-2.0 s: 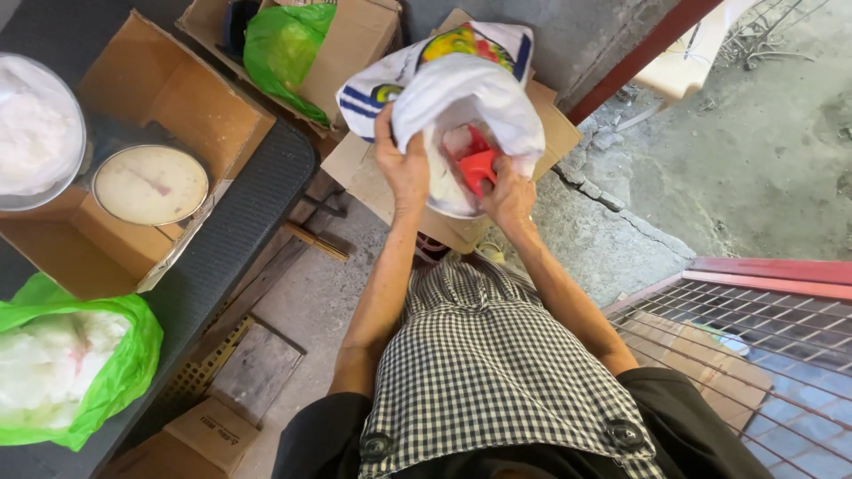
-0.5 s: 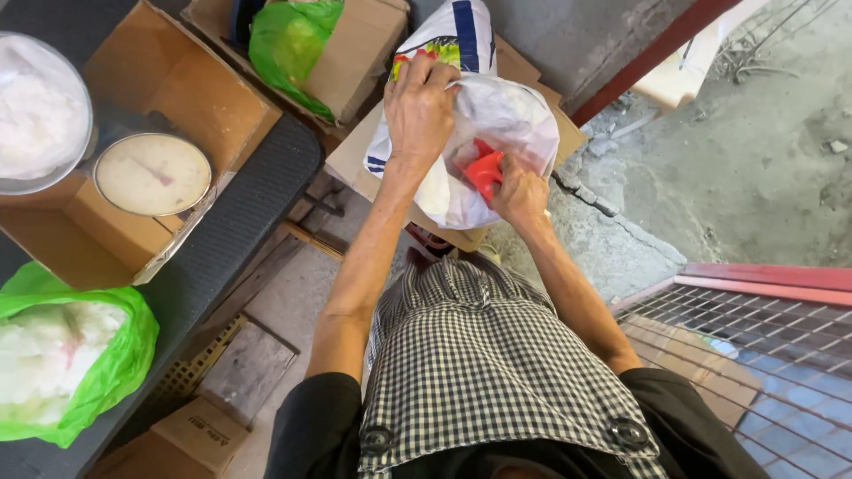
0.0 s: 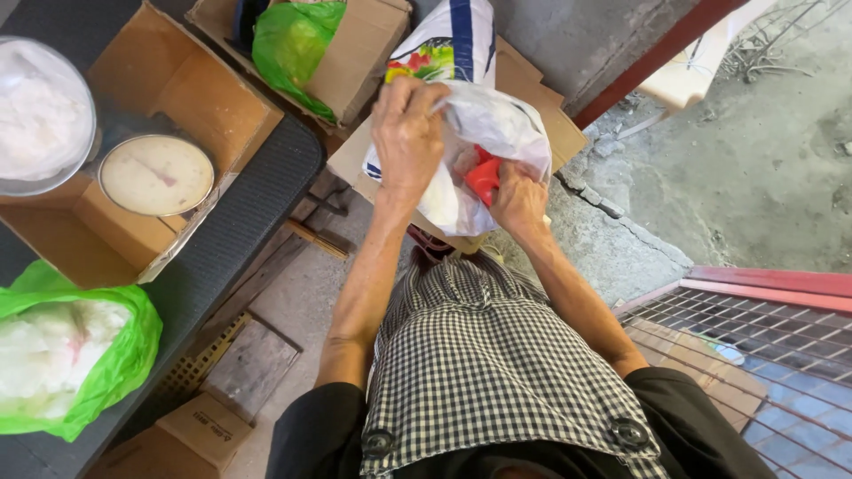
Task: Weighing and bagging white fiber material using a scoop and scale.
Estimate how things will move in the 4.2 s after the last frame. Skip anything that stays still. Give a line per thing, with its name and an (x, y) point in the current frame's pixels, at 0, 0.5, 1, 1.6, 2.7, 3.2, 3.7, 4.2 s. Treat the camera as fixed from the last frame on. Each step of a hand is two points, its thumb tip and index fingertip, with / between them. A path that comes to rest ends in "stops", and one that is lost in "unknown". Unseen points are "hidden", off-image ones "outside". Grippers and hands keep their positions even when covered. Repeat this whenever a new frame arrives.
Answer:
red plastic scoop: (483, 174) (478, 164) (485, 159) (510, 150) (538, 150) (538, 149) (531, 137) (519, 128)
white printed sack: (459, 122) (450, 101) (464, 111) (484, 112) (535, 102) (554, 95) (505, 88) (493, 75)
left hand: (445, 113)/(447, 98) (454, 141)/(465, 119) (453, 123)/(413, 76) (437, 126)/(424, 109) (481, 121)/(465, 86) (510, 120)/(505, 67) (421, 106)/(398, 73) (424, 124)/(382, 119)
right hand: (491, 193)/(503, 171) (483, 168)/(490, 157) (494, 177)/(507, 154) (520, 160)/(526, 142) (546, 160)/(555, 138) (545, 156)/(553, 138) (558, 157)/(567, 141) (553, 145)/(564, 130)

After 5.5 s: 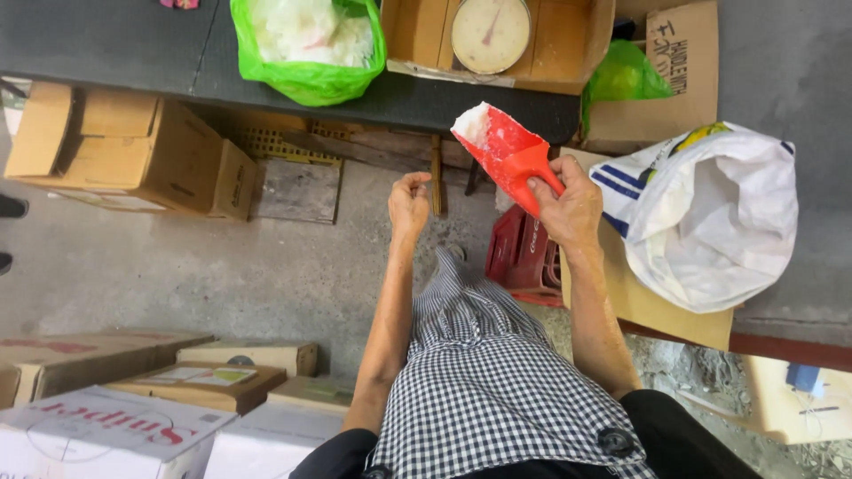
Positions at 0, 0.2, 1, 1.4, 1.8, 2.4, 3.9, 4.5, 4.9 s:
red plastic scoop: (510, 156) (508, 106) outside outside outside outside (631, 297) (630, 287) (659, 307)
white printed sack: (706, 216) (706, 216) (706, 216) (706, 216) (706, 216) (706, 216) (706, 216) (697, 276) (698, 280)
left hand: (421, 185)/(425, 173) (413, 148)/(417, 137) outside outside outside outside (477, 154)/(487, 138) (688, 247)/(746, 235) (672, 245)/(711, 243)
right hand: (534, 178)/(548, 170) (533, 134)/(549, 125) outside outside outside outside (617, 317)/(642, 334) (614, 308)/(651, 306) (647, 321)/(679, 330)

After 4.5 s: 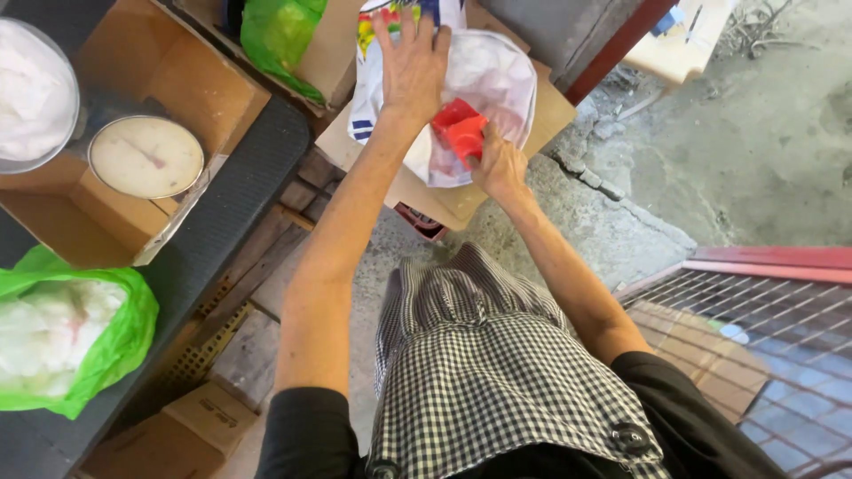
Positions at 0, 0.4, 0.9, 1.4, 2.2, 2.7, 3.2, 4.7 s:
red plastic scoop: (461, 130) (490, 118) (480, 155) (488, 162) (493, 156) (496, 152) (498, 149) (501, 163)
white printed sack: (450, 87) (457, 86) (468, 95) (472, 100) (538, 102) (495, 118) (469, 106) (493, 108)
left hand: (432, 68)/(442, 14) (425, 80)/(437, 47) (430, 84)/(432, 64) (471, 131)/(478, 103) (580, 187)/(594, 155) (472, 131)/(438, 90) (423, 148)/(412, 134) (475, 155)/(459, 123)
right hand: (472, 156)/(487, 124) (496, 137)/(521, 115) (487, 185)/(514, 143) (489, 193)/(516, 164) (512, 174)/(520, 151) (493, 178)/(522, 149) (502, 178)/(530, 140) (503, 182)/(515, 151)

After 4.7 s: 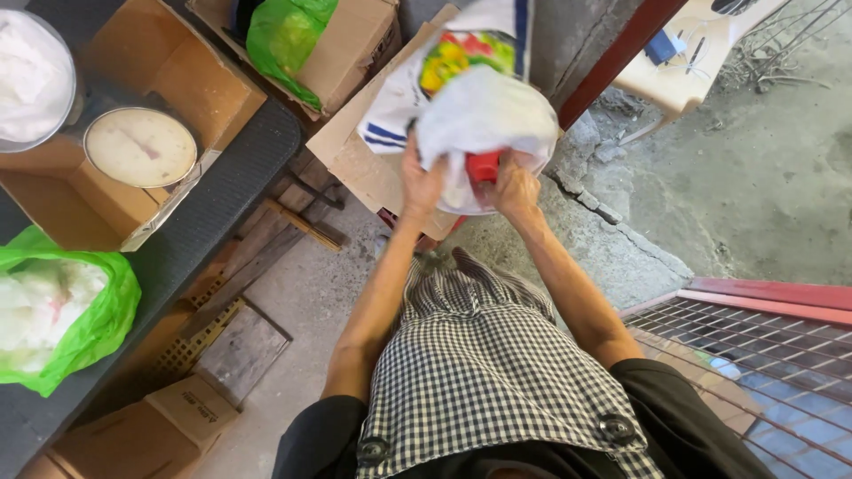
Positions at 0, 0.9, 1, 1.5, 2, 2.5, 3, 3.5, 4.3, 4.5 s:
red plastic scoop: (482, 165) (473, 159) (470, 157) (496, 168) (475, 155) (483, 164) (488, 146) (497, 164) (487, 175) (482, 164)
white printed sack: (469, 109) (454, 111) (452, 108) (489, 111) (459, 111) (471, 106) (472, 107) (464, 109) (483, 114) (473, 116)
left hand: (450, 156)/(435, 123) (362, 127)/(369, 143) (363, 126)/(367, 136) (385, 126)/(392, 120) (362, 134)/(369, 128) (377, 131)/(385, 122) (392, 137)/(367, 128) (429, 160)/(394, 129) (457, 183)/(448, 154) (441, 179)/(430, 149)
right hand: (484, 184)/(497, 153) (484, 177)/(505, 157) (480, 179)/(502, 153) (489, 175)/(501, 156) (477, 181)/(501, 158) (480, 179)/(504, 166) (485, 178)/(512, 158) (504, 199)/(530, 178) (488, 193)/(503, 169) (483, 185)/(500, 170)

